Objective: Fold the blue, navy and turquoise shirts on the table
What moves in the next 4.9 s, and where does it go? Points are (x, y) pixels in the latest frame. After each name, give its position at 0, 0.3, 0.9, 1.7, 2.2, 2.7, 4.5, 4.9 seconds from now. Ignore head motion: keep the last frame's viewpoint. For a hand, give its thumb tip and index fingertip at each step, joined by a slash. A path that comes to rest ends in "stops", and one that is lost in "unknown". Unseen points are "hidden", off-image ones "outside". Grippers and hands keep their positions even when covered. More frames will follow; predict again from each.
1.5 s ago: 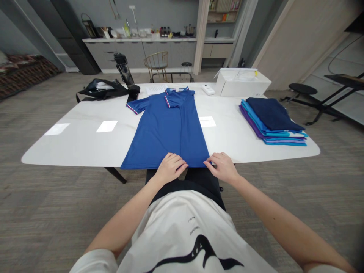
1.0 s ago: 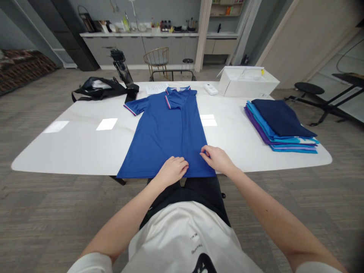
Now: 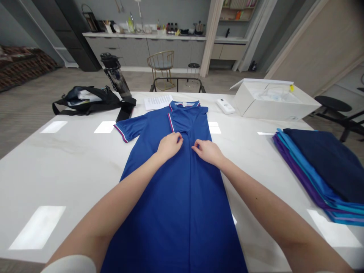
blue polo shirt with striped trim: (173, 171) (180, 163) (178, 156) (165, 160) (165, 159) (176, 159) (185, 156) (187, 155)
left hand: (182, 140)/(182, 140) (176, 118)/(175, 113) (168, 110)/(168, 106) (140, 117)/(137, 118) (129, 123)/(120, 125) (177, 99)/(176, 107) (165, 107)/(167, 105) unknown
right hand: (193, 147)/(195, 149) (199, 117)/(200, 115) (204, 108)/(204, 109) (152, 112)/(151, 112) (155, 108)/(154, 109) (185, 103)/(184, 107) (199, 116)/(201, 114) (204, 110)/(204, 107)

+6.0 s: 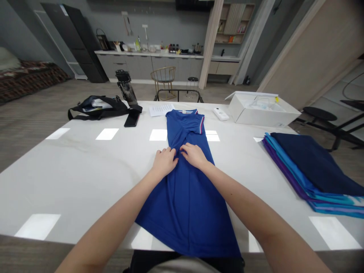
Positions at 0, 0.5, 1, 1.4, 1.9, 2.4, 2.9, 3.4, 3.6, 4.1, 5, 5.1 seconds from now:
blue polo shirt with striped trim: (188, 167) (187, 174) (187, 175) (189, 173) (194, 190) (195, 196) (193, 190) (193, 190) (192, 189) (192, 189) (193, 187) (193, 181)
left hand: (178, 158)/(177, 155) (161, 173)/(161, 170) (158, 185)/(157, 184) (176, 200)/(178, 195) (171, 220)/(175, 216) (166, 233)/(173, 215) (157, 248)/(168, 233) (154, 261)/(162, 253) (152, 264)/(158, 261) (162, 256)/(179, 252) (160, 221)/(167, 215) (164, 203)/(168, 197)
right hand: (183, 152)/(180, 151) (175, 157)/(173, 156) (181, 159)/(178, 158) (184, 186)/(178, 183) (190, 209)/(186, 198) (205, 225)/(198, 216) (205, 241)/(197, 234) (203, 255)/(194, 246) (203, 261)/(193, 252) (202, 268)/(194, 258) (241, 228)/(230, 224) (236, 210)/(228, 206)

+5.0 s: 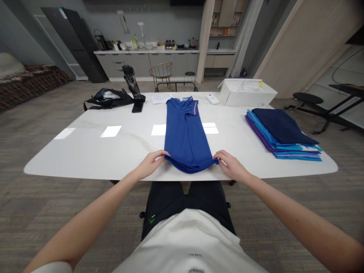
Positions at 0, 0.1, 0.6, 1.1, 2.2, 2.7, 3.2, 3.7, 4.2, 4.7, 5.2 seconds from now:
blue polo shirt with striped trim: (185, 133) (185, 129) (185, 127) (186, 119) (184, 114) (184, 114) (184, 114) (183, 113) (184, 131) (186, 140) (186, 140)
left hand: (166, 156)/(170, 156) (168, 147)/(170, 146) (173, 139)/(171, 139) (171, 123)/(171, 123) (182, 104)/(182, 102) (183, 107)/(181, 104) (183, 117)/(182, 114) (180, 127)/(180, 128) (180, 151)/(180, 152) (173, 122)/(168, 120) (172, 120)/(169, 119)
right hand: (219, 160)/(212, 159) (216, 151)/(211, 150) (201, 140)/(207, 142) (202, 123)/(203, 124) (186, 101)/(187, 102) (185, 107)/(187, 104) (189, 115)/(191, 115) (194, 124)/(196, 126) (199, 151)/(203, 154) (201, 122)/(206, 123) (200, 122)/(204, 125)

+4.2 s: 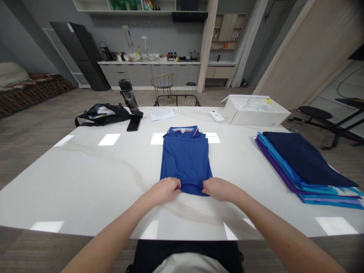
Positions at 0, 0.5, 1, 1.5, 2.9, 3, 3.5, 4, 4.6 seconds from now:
blue polo shirt with striped trim: (185, 161) (188, 169) (187, 170) (186, 158) stops
left hand: (180, 190)/(180, 191) (172, 147)/(167, 144) (171, 144)/(168, 142) (167, 129)/(166, 124) (180, 138)/(178, 132) (180, 139)/(178, 134) (183, 146)/(179, 139) (185, 169)/(185, 159) (179, 193)/(183, 179)
right hand: (203, 190)/(208, 193) (205, 147)/(210, 147) (204, 147)/(208, 150) (204, 130)/(204, 133) (188, 138)/(190, 132) (186, 138)/(187, 133) (190, 142)/(197, 135) (194, 161)/(196, 151) (198, 187)/(194, 174)

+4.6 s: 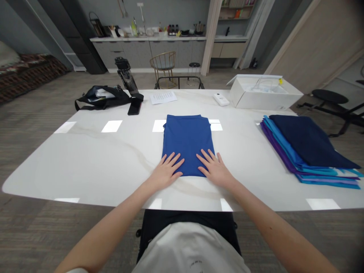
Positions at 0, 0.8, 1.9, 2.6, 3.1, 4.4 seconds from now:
blue polo shirt with striped trim: (188, 144) (189, 151) (190, 162) (211, 152) outside (293, 148)
left hand: (181, 173)/(184, 160) (162, 184)/(166, 185) (177, 131)/(174, 128) (207, 117)/(207, 113) outside (277, 114)/(269, 109)
right hand: (199, 167)/(196, 156) (222, 186)/(215, 186) (200, 134)/(203, 133) (248, 127)/(247, 127) outside (316, 114)/(319, 111)

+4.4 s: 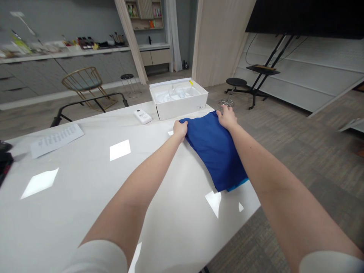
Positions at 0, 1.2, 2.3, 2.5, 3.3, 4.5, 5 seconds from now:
blue polo shirt with striped trim: (217, 146) (223, 144) (23, 248) outside outside hidden outside
stack of folded navy, turquoise and purple shirts: (237, 185) (236, 178) outside outside outside hidden hidden
left hand: (189, 120)/(183, 116) (212, 143)/(202, 139) outside outside unknown
right hand: (219, 109)/(221, 106) (229, 135)/(233, 132) (19, 261)/(57, 209) outside outside outside (18, 254)/(39, 249)

